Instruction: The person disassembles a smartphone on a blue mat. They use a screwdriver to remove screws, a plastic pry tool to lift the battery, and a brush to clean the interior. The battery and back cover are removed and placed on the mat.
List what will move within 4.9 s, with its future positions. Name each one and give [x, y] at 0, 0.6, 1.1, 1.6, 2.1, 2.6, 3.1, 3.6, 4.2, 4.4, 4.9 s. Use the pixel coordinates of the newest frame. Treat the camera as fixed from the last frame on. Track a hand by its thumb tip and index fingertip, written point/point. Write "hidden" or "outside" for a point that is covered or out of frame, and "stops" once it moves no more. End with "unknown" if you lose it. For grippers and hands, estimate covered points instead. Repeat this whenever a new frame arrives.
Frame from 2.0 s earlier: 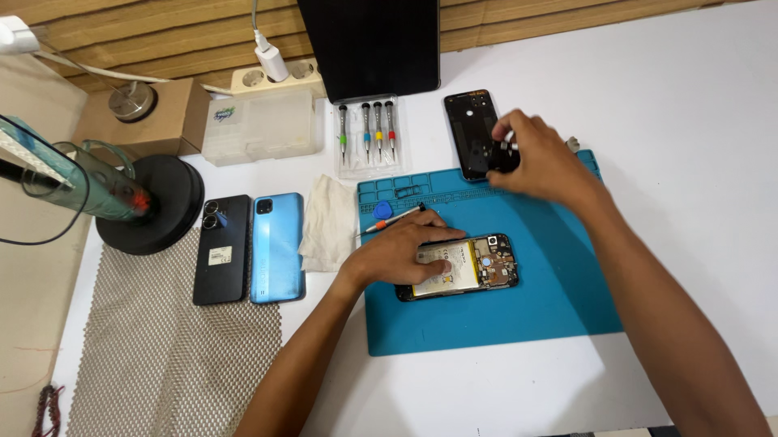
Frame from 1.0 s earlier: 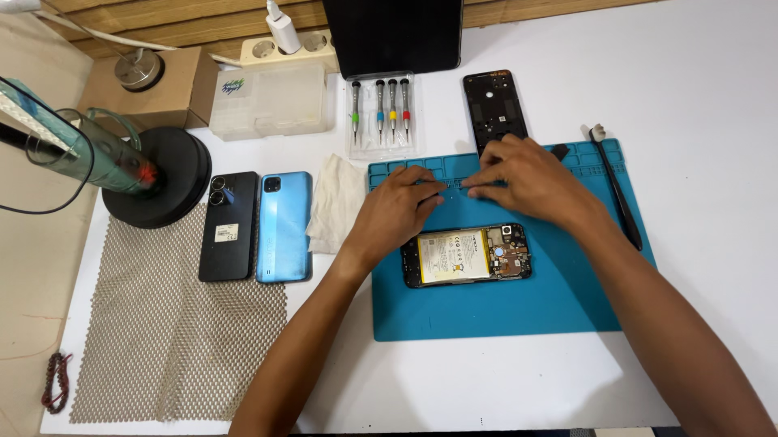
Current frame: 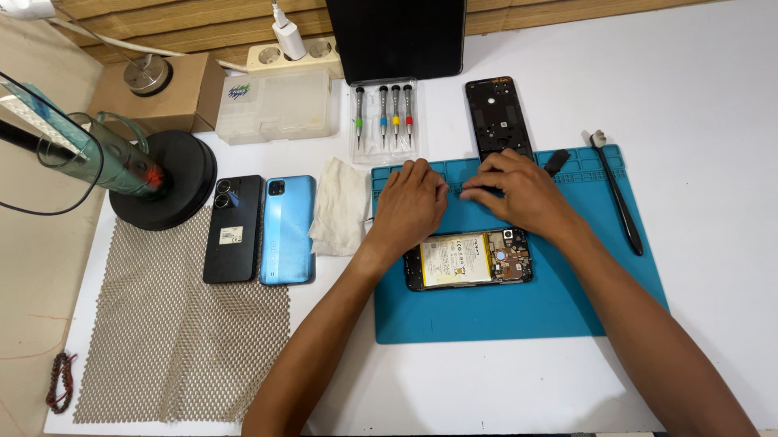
left hand: [444, 190]/[438, 189] [472, 145]/[464, 146] [498, 155]/[499, 153] [458, 188]/[463, 178] [466, 190]/[463, 195] [471, 188]/[461, 182] [489, 165]/[498, 155] [440, 181]/[450, 174] [444, 206]/[444, 204] [449, 203]/[450, 192] [445, 204]/[452, 181]
right hand: [468, 201]/[472, 190] [484, 172]/[495, 171] [520, 154]/[519, 153] [489, 189]/[489, 179] [493, 191]/[500, 186] [499, 187]/[502, 181] [519, 162]/[515, 156] [485, 188]/[479, 174] [483, 203]/[480, 193] stops

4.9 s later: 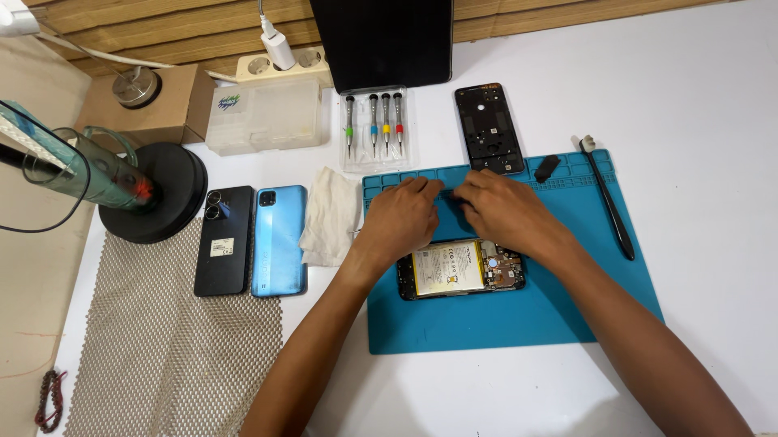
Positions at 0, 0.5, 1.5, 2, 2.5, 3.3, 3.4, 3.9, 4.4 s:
left hand: [431, 212]/[437, 188] [428, 210]/[438, 199] [427, 210]/[437, 192] [430, 205]/[430, 206] [431, 214]/[432, 205] [434, 209]/[426, 203] [435, 203]/[426, 200] [485, 161]/[489, 155] [451, 205]/[454, 194]
right hand: [467, 209]/[462, 196] [465, 213]/[460, 202] [474, 208]/[464, 191] [474, 211]/[462, 199] [475, 211]/[467, 192] [500, 175]/[506, 167] [510, 168]/[517, 162] [512, 167]/[508, 145] [482, 213]/[478, 193]

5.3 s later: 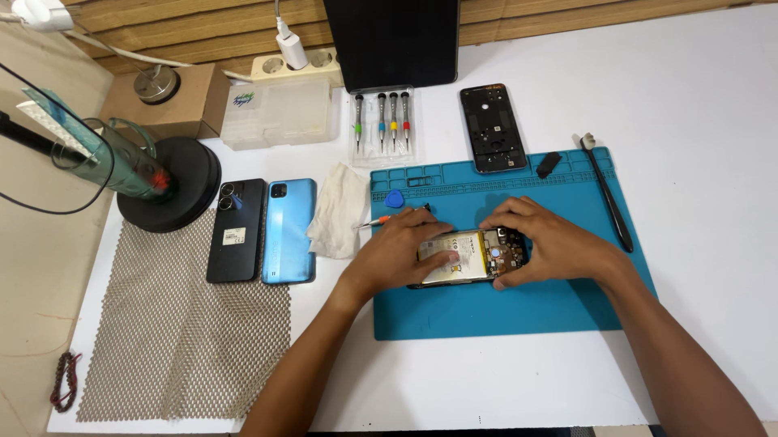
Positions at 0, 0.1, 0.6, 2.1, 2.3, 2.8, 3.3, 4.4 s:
opened smartphone body: [468, 257] [465, 253] [446, 200] [448, 207] stops
white phone battery with yellow edges: [453, 259] [454, 256] [447, 213] [453, 220] stops
left hand: [453, 258]/[449, 229] [459, 258]/[449, 226] [445, 208]/[434, 198] [445, 213]/[437, 185] [450, 218]/[440, 187] [442, 215]/[434, 189] [443, 215]/[437, 190] [445, 216]/[440, 189]
right hand: [498, 296]/[483, 231] [499, 288]/[475, 225] [483, 215]/[491, 191] [501, 200]/[493, 200] [490, 206]/[485, 201] [536, 198]/[537, 189] [590, 204]/[585, 216] [579, 192]/[569, 187]

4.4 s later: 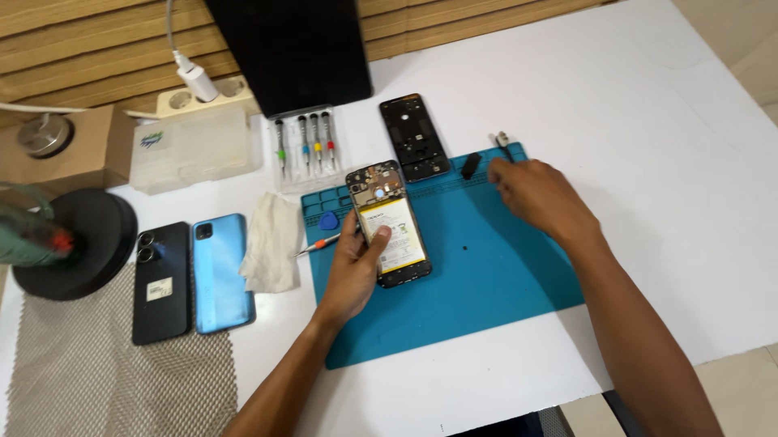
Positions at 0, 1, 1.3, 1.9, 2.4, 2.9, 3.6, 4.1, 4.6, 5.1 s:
opened smartphone body: [389, 225] [392, 226] [392, 224] [395, 227] [319, 216] [292, 209] [335, 214] [343, 213] [349, 217] [347, 222]
white phone battery with yellow edges: [393, 235] [396, 237] [395, 236] [400, 237] [324, 226] [298, 221] [342, 226] [352, 224] [357, 230] [351, 232]
blue plastic pry pick: [328, 220] [328, 220] [328, 220] [328, 220] [336, 219] [344, 218] [373, 212] [381, 210] [391, 217] [388, 227]
tiny black round part: [464, 248] [468, 248] [475, 227] [492, 185] stops
left hand: [385, 230]/[377, 203] [389, 230]/[383, 206] [389, 230]/[383, 205] [397, 242]/[382, 204] [317, 231]/[302, 195] [293, 225]/[281, 193] [343, 231]/[315, 197] [356, 230]/[324, 196] [355, 235]/[330, 196] [392, 246]/[338, 199]
right hand: [506, 188]/[497, 184] [475, 255]/[477, 253] [467, 234]/[480, 234] [439, 219]/[434, 205] [367, 243]/[358, 217] [334, 230]/[338, 214] [377, 215]/[379, 204] [383, 213]/[395, 208] [394, 217]/[394, 216] [392, 225]/[390, 225]

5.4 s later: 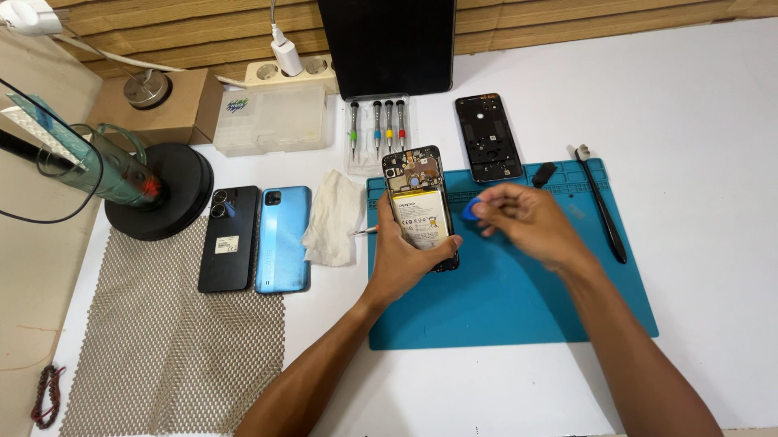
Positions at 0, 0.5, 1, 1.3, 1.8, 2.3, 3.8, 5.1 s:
opened smartphone body: [421, 209] [423, 210] [428, 213] [432, 213] [437, 213] [429, 207] [442, 212] [440, 211]
white phone battery with yellow edges: [422, 220] [424, 221] [430, 224] [432, 226] [454, 224] [460, 220] [552, 161] [541, 154]
blue plastic pry pick: [472, 210] [512, 221] stops
left hand: [458, 240]/[408, 186] [460, 240]/[409, 187] [463, 245]/[416, 189] [463, 249]/[416, 184] [424, 214]/[417, 186] stops
right hand: [475, 212]/[475, 210] [515, 221]/[527, 224] [453, 225]/[452, 198] [440, 230]/[450, 216] [465, 208]/[467, 208] [470, 209]/[478, 202] [564, 147]/[574, 147] [529, 188]/[534, 160]

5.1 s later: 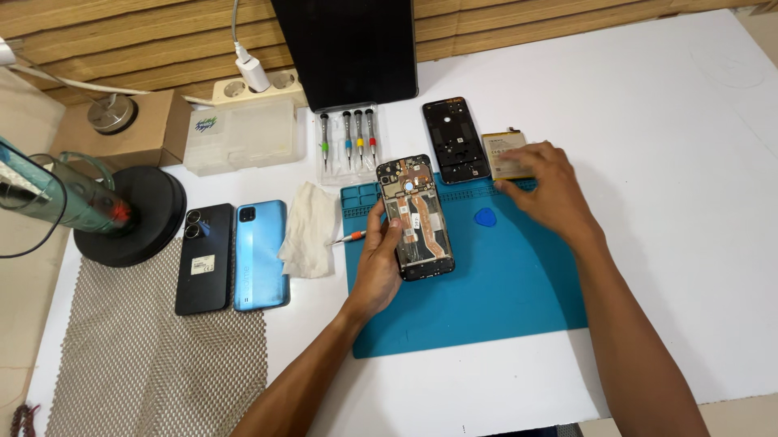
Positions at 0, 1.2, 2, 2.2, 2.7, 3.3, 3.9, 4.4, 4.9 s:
left hand: [396, 221]/[396, 197] [381, 224]/[405, 198] [391, 219]/[407, 198] [394, 219]/[410, 201] [404, 220]/[411, 199] [400, 218]/[407, 199] [432, 239]/[410, 204] [432, 240]/[402, 201] [421, 243]/[396, 188]
right hand: [500, 189]/[503, 161] [405, 249]/[409, 223] [423, 224]/[427, 222] [433, 217]/[435, 214] [432, 215]/[433, 210] [438, 217]/[436, 202] [435, 213]/[443, 199] [506, 174]/[506, 168] [476, 233]/[493, 215]

